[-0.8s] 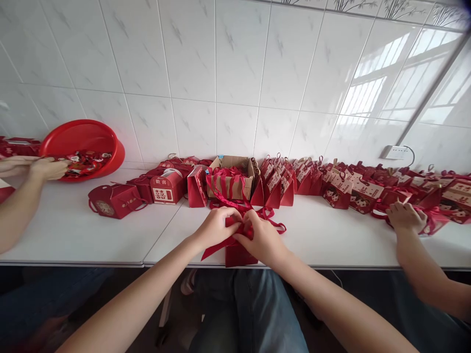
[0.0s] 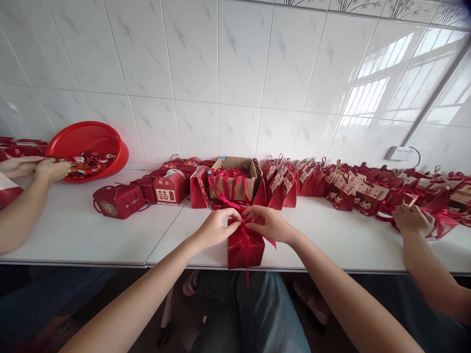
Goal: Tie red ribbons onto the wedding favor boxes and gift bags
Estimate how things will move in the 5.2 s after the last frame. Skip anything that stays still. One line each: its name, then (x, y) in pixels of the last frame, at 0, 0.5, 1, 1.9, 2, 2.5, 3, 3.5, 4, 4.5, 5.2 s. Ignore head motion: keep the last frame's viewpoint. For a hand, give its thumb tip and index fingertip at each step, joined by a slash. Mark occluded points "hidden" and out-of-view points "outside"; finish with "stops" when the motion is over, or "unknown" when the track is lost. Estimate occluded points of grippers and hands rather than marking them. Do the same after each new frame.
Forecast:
left hand: (239, 222)/(242, 223) (236, 219)/(240, 221) (242, 220)/(239, 225) (238, 217)/(235, 222) (239, 215)/(234, 220) (251, 225)/(250, 228) (252, 229)/(248, 232) (239, 223)/(234, 223) (249, 221)/(240, 225) (253, 227)/(243, 229) (225, 212)/(226, 214)
right hand: (248, 224)/(242, 217) (264, 227)/(240, 232) (266, 229)/(240, 232) (260, 231)/(242, 238) (260, 229)/(245, 235) (257, 218)/(262, 215) (259, 215)/(269, 213) (258, 215)/(258, 211) (254, 222)/(256, 223) (257, 225)/(270, 222) (264, 264)/(274, 216)

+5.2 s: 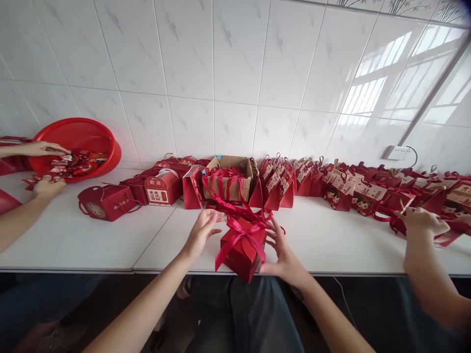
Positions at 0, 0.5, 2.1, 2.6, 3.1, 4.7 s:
red hexagonal favor box: (244, 251) (268, 268) (324, 195) stops
red satin ribbon: (242, 234) (267, 259) (326, 187) stops
red favor box with cord handle: (107, 202) (107, 202) (114, 206) (168, 229) (229, 216) (235, 190)
red satin ribbon: hidden hidden hidden hidden (255, 215) (292, 198)
left hand: (218, 215)/(220, 217) (213, 238)/(211, 230) (114, 209)/(99, 205) (165, 240)/(164, 223) (224, 232)/(219, 207) (232, 197)/(234, 192)
right hand: (259, 271)/(270, 218) (272, 288)/(294, 240) unknown

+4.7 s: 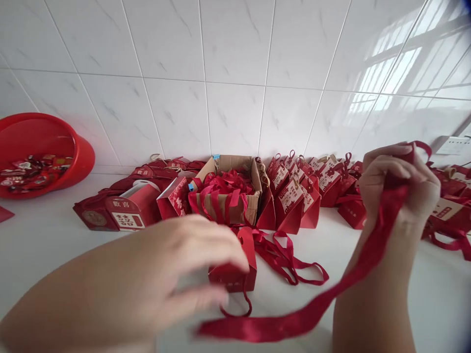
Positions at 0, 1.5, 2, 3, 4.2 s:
red favor box with cord handle: (237, 262) (234, 266) (234, 266) (233, 268) (229, 272)
red satin ribbon: (361, 270) (273, 237) stops
left hand: (229, 289)/(235, 266) (236, 239)/(240, 239) (237, 241)/(242, 238) (239, 243)/(244, 243) (239, 238)/(236, 244)
right hand: (375, 156)/(344, 169) (278, 232)/(297, 239) (279, 233)/(297, 241) (282, 233)/(294, 237) (279, 229)/(286, 234)

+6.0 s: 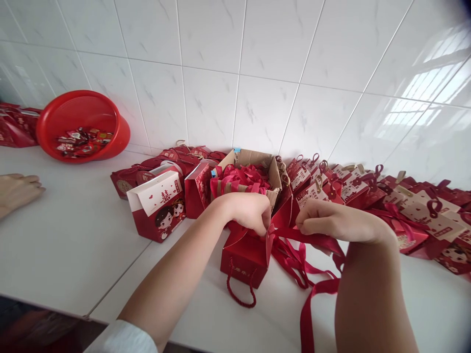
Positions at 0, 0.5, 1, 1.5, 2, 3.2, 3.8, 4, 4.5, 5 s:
red favor box with cord handle: (247, 256) (246, 256) (245, 250) (261, 255) (268, 255) (260, 254) (259, 255) (259, 255) (259, 255) (263, 255)
red satin ribbon: (291, 233) (290, 233) (287, 244) (289, 249) (286, 221) (286, 246) (283, 244) (283, 244) (283, 245) (252, 206)
left hand: (264, 238)/(266, 238) (263, 236)/(266, 236) (271, 212)/(273, 214) (257, 214)/(254, 213) (272, 165)/(268, 170) (236, 222)/(247, 212) (239, 223)/(249, 219) (237, 224)/(248, 220) (248, 215)/(249, 214) (222, 139)/(215, 135)
right hand: (302, 233)/(318, 237) (299, 234)/(320, 236) (290, 223)/(294, 233) (287, 227)/(280, 230) (282, 193)/(283, 204) (272, 228)/(289, 226) (264, 223)/(279, 224) (264, 223)/(279, 223) (262, 221)/(284, 224) (284, 226)/(294, 231)

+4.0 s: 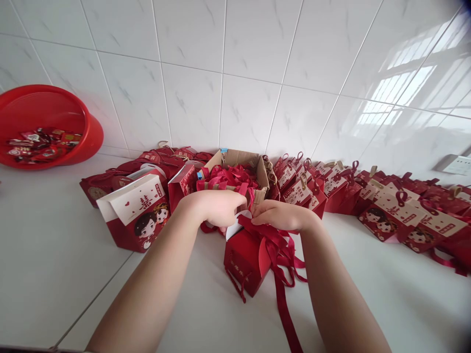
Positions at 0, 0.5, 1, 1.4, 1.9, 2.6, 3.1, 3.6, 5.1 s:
red favor box with cord handle: (249, 257) (249, 257) (253, 257) (250, 257) (247, 257) (240, 247) (239, 247) (237, 246) (235, 248)
red satin ribbon: (272, 243) (272, 245) (240, 207) (227, 193) (221, 193) (218, 178) (220, 188) (229, 191) (226, 188)
left hand: (226, 227)/(237, 222) (237, 218)/(238, 216) (206, 140)/(198, 136) (184, 136)/(173, 114) (184, 137)/(175, 115) (185, 125)/(192, 118) (178, 137)/(186, 118) (223, 145)/(221, 151) (232, 144)/(236, 144)
right hand: (252, 224)/(268, 223) (251, 222)/(273, 224) (272, 226)/(282, 229) (258, 251)/(262, 228) (259, 260)/(252, 227) (255, 235)/(271, 234) (256, 228)/(272, 228) (265, 196)/(283, 199) (262, 236)/(261, 236)

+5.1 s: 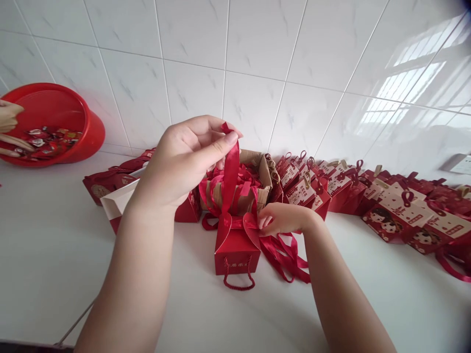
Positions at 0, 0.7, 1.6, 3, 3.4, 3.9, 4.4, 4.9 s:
red favor box with cord handle: (238, 247) (237, 260) (239, 269) (264, 248) (262, 248) (262, 252) (256, 251) (254, 252)
red satin ribbon: (230, 186) (228, 180) (240, 189) (263, 219) (261, 219) (260, 221) (256, 219) (265, 175)
left hand: (236, 142)/(240, 141) (230, 133)/(231, 128) (260, 130)/(248, 125) (239, 136)/(241, 149) (231, 127)/(234, 137) (227, 125)/(231, 136) (257, 130)/(257, 139) (278, 163)/(264, 142)
right hand: (265, 235)/(264, 235) (281, 223)/(270, 225) (290, 165)/(279, 175) (320, 149)/(318, 155) (325, 149)/(327, 151) (329, 147)/(330, 151) (321, 149)/(320, 154) (287, 163)/(282, 158)

